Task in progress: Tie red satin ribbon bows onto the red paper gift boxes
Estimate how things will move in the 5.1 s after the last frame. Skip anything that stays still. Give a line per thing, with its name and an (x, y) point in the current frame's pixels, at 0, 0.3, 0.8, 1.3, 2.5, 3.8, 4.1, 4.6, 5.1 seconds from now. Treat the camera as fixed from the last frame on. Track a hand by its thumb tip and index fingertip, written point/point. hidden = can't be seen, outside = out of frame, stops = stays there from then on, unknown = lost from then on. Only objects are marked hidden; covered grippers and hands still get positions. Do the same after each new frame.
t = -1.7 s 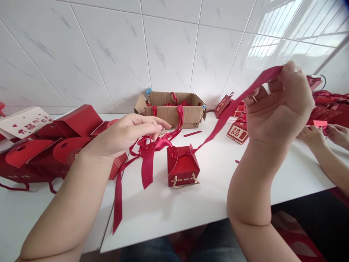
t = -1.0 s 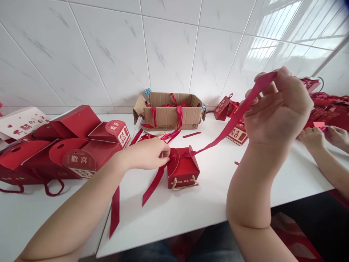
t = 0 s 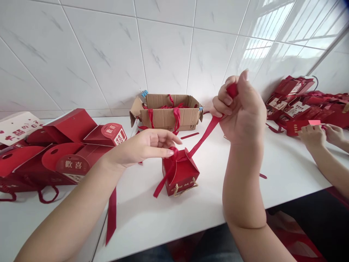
small red gift box with rope handle: (181, 172) (182, 173) (180, 173) (174, 171) (183, 168) (178, 174) stops
red satin ribbon: (195, 148) (195, 149) (184, 130) (178, 131) (187, 132) (181, 133) (182, 134) (180, 134) (179, 130)
left hand: (175, 153)/(181, 146) (176, 136)/(175, 141) (181, 72)/(184, 88) (176, 77)/(177, 87) (169, 68)/(166, 70) (180, 75)/(178, 81) (183, 76)/(179, 85) (181, 77)/(178, 86) (189, 82)/(188, 83)
right hand: (243, 69)/(230, 92) (228, 81)/(219, 83) (223, 76)/(210, 78) (224, 65)/(207, 72) (232, 78)/(244, 61) (220, 79)/(218, 80) (221, 77)/(217, 79) (214, 78)/(213, 79) (217, 75)/(211, 78)

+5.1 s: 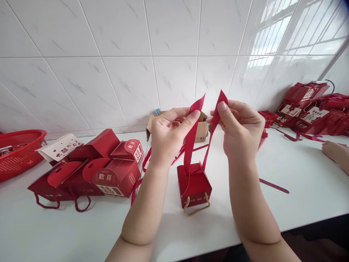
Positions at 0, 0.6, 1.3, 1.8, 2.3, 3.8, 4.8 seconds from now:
small red gift box with rope handle: (194, 186) (194, 186) (194, 186) (194, 186) (194, 186) (195, 196) (188, 183)
red satin ribbon: (195, 147) (201, 128) (197, 132) (201, 129) (199, 131) (197, 141) (192, 179)
left hand: (201, 112)/(200, 112) (212, 125)/(198, 117) (200, 123)/(194, 125) (193, 123)/(197, 125) (195, 134)/(199, 137) (199, 120)/(202, 128) (180, 136)/(181, 136)
right hand: (222, 106)/(217, 105) (216, 111)/(200, 128) (204, 116)/(191, 131) (202, 113)/(191, 123) (210, 113)/(199, 120) (210, 148)/(199, 145) outside

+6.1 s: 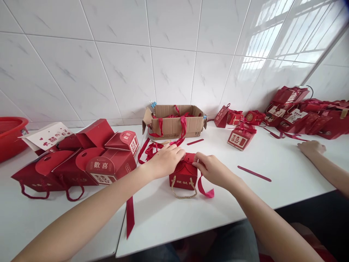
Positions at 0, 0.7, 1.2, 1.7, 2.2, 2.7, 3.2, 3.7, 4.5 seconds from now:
small red gift box with rope handle: (184, 173) (187, 174) (187, 174) (188, 175) (187, 176) (188, 175) (188, 178) stops
red satin ribbon: (188, 164) (192, 167) (194, 167) (192, 157) (191, 159) (189, 159) (188, 160) (188, 156) (189, 157)
left hand: (177, 156)/(179, 162) (184, 161)/(184, 164) (185, 162)/(185, 165) (186, 163)/(186, 167) (192, 153)/(188, 155) (182, 152)/(181, 153) (180, 159)/(176, 161) (191, 147)/(189, 144) (192, 158)/(187, 158)
right hand: (196, 162)/(200, 167) (199, 162)/(206, 173) (202, 164)/(206, 172) (198, 156)/(193, 159) (192, 157)/(189, 153) (190, 162)/(189, 164) (188, 161)/(187, 165) (187, 161)/(188, 171) (187, 163)/(190, 160)

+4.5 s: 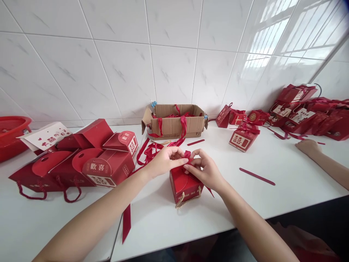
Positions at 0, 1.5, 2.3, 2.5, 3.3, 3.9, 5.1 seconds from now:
small red gift box with rope handle: (186, 183) (184, 182) (178, 179) (178, 181) (178, 182) (180, 182) (181, 182)
red satin ribbon: (188, 159) (186, 164) (183, 163) (182, 164) (182, 169) stops
left hand: (190, 160)/(186, 161) (184, 162)/(181, 159) (183, 160)/(181, 164) (182, 162)/(181, 166) (179, 165)/(180, 166) (181, 163)/(183, 164) (178, 160)/(184, 162)
right hand: (185, 166)/(189, 162) (187, 163)/(183, 170) (186, 170)/(181, 162) (191, 170)/(186, 166) (198, 162)/(182, 157) (191, 164)/(183, 157) (193, 167)/(179, 174)

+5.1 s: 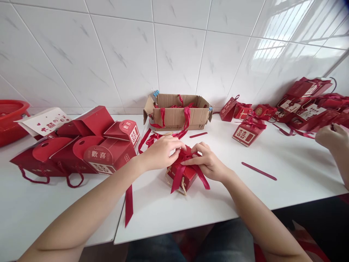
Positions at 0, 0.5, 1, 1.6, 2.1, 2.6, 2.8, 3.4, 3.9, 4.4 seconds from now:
left hand: (180, 151)/(186, 154) (187, 153)/(183, 157) (191, 152)/(181, 159) (188, 149)/(179, 155) (190, 150)/(178, 157) (191, 152)/(187, 148) (191, 155)/(189, 156) (190, 157)/(186, 159) (181, 155)/(182, 152) (184, 152)/(180, 155)
right hand: (195, 159)/(181, 165) (195, 158)/(181, 165) (194, 158)/(182, 167) (196, 157)/(182, 163) (194, 153)/(192, 146) (193, 151)/(192, 151) (194, 151)/(193, 152) (197, 149)/(196, 151) (197, 156)/(193, 145) (185, 154)/(187, 157)

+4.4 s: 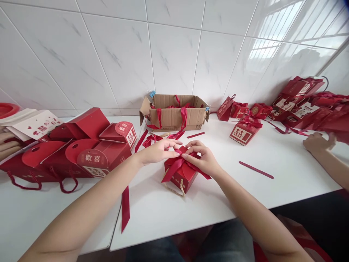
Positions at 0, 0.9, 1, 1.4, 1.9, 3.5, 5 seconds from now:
right hand: (182, 155)/(184, 158) (195, 161)/(193, 158) (195, 162)/(193, 160) (192, 156)/(193, 160) (193, 159)/(200, 161) (190, 164)/(186, 163) (196, 148)/(194, 148)

